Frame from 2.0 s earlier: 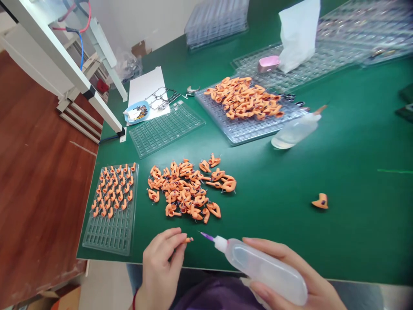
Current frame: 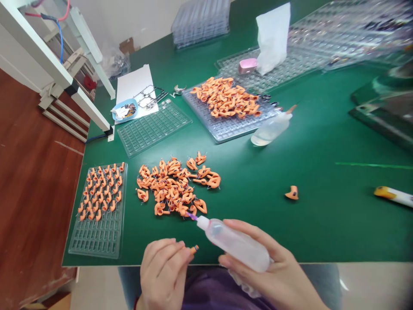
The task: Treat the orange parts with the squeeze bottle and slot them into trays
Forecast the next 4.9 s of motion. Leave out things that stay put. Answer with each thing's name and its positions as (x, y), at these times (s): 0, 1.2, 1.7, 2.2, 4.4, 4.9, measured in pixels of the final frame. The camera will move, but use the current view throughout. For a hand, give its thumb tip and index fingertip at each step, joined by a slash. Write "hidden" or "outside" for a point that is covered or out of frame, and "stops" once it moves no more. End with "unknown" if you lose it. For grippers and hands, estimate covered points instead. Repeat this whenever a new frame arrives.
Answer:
squeeze bottle with purple nozzle: (236, 245) (235, 267) (233, 266) (227, 256) hidden hidden
white wiping cloth: (244, 283) (238, 301) (241, 305) (245, 305) hidden hidden
orange curved part: (194, 250) (214, 281) (213, 285) (223, 295) (94, 224) (97, 222)
left hand: (183, 253)/(190, 251) (204, 273)/(210, 271) (205, 274)/(209, 272) (211, 288)/(218, 284) (104, 228)/(107, 224) (105, 228)/(108, 225)
right hand: (220, 253)/(219, 228) (221, 273)/(218, 248) (221, 273)/(215, 245) (226, 287)/(211, 238) unknown

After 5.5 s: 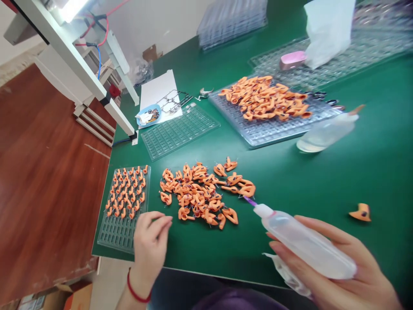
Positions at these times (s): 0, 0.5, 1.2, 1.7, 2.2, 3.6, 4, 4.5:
squeeze bottle with purple nozzle: (306, 245) (309, 246) (289, 268) (264, 264) (256, 271) (276, 293) (277, 294) (268, 272)
white wiping cloth: (289, 276) (292, 276) (281, 300) (274, 305) outside hidden hidden outside
orange curved part: hidden (182, 223) (187, 238) (211, 255) (233, 280) (206, 249) (206, 249) (231, 273)
left hand: (162, 221)/(168, 219) (182, 223)/(185, 226) (187, 241)/(192, 239) (206, 257)/(211, 250) (230, 282)/(241, 276) (202, 254)/(207, 247) (203, 254)/(207, 247) (226, 273)/(231, 267)
right hand: (268, 246)/(288, 221) (268, 247)/(290, 222) (260, 266)/(263, 241) (247, 270)/(243, 244) (240, 279)/(237, 251) (264, 292)/(251, 263) (267, 293)/(252, 264) (252, 274)/(247, 250)

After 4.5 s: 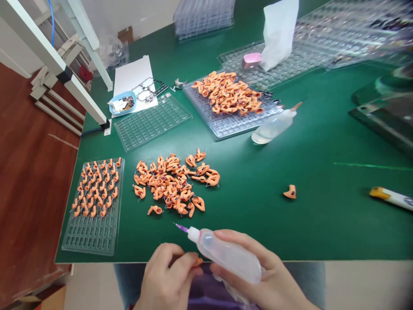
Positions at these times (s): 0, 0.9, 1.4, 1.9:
squeeze bottle with purple nozzle: (228, 256) (234, 263) (242, 280) (247, 238)
white wiping cloth: (234, 292) (237, 303) (240, 309) (236, 281)
orange curved part: (198, 262) (208, 276) (209, 285) (212, 278)
left hand: (194, 263)/(198, 255) (205, 280)/(208, 268) (202, 279)/(211, 270) (200, 276)/(208, 269)
right hand: (215, 261)/(212, 237) (219, 270)/(219, 241) (224, 280)/(223, 254) (222, 247)/(232, 218)

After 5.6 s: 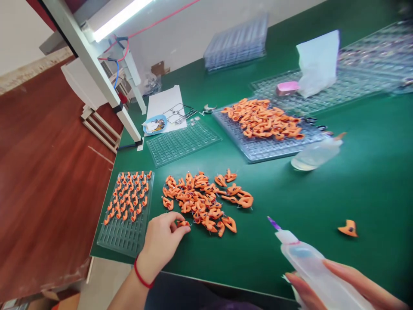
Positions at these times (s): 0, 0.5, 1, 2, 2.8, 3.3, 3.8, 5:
squeeze bottle with purple nozzle: hidden hidden (327, 285) (266, 291) (273, 274) (274, 278) (276, 280) (263, 268)
white wiping cloth: hidden hidden (305, 304) hidden outside outside outside hidden
orange curved part: hidden hidden hidden (203, 245) (222, 261) (240, 280) (243, 284) hidden
orange curved part: (184, 224) (175, 223) (180, 219) stops
left hand: (187, 226)/(187, 225) (176, 225)/(175, 223) (178, 231)/(183, 231) (197, 247)/(205, 245) (213, 260)/(221, 261) (233, 278)/(242, 280) (237, 282)/(245, 283) (235, 288)/(248, 286)

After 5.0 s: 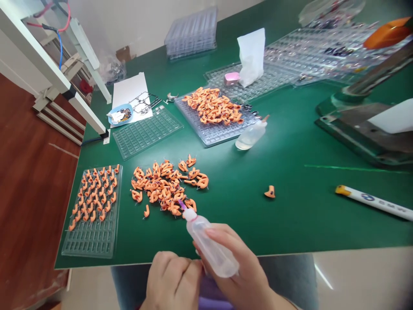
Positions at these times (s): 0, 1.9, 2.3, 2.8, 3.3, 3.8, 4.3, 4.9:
squeeze bottle with purple nozzle: (212, 245) hidden (242, 232) (223, 244) (225, 255) (223, 253) (229, 253) (217, 247)
white wiping cloth: hidden hidden (232, 258) (223, 276) (233, 288) (230, 284) (235, 284) (227, 284)
orange curved part: (146, 211) (146, 211) (146, 214) (174, 240) (173, 233) (173, 233) (173, 233) (194, 257)
left hand: (193, 269)/(202, 264) (95, 235)/(98, 232) (149, 218)/(147, 220) (170, 243)/(178, 238) (168, 241)/(174, 232) (168, 241)/(174, 233) (169, 241)/(174, 234) (192, 262)/(197, 258)

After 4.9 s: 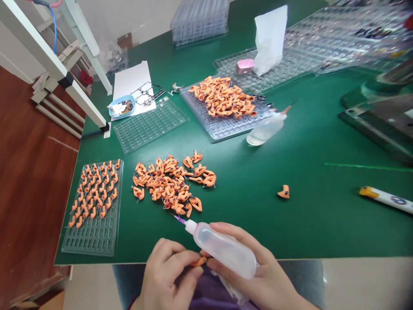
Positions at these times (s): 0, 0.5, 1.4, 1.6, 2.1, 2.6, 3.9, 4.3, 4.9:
squeeze bottle with purple nozzle: (224, 250) (227, 253) (236, 248) (244, 236) (243, 245) (225, 234) hidden hidden hidden
white wiping cloth: (236, 291) (236, 295) (238, 287) (237, 281) (221, 269) (217, 275) hidden hidden hidden
orange curved part: (200, 261) (202, 267) (204, 270) (208, 269) (196, 262) (192, 256) (82, 234) stops
left hand: (197, 265)/(203, 261) (197, 269)/(203, 264) (195, 266)/(203, 265) (195, 269)/(205, 264) (185, 264)/(196, 259) (189, 255)/(191, 253) (79, 243)/(86, 236) (85, 237)/(89, 234) (143, 206)/(142, 202)
right hand: (211, 255)/(204, 231) (213, 260)/(209, 233) (221, 260)/(227, 226) (223, 249)/(234, 217) (217, 245)/(244, 230) (206, 242)/(221, 219) unknown

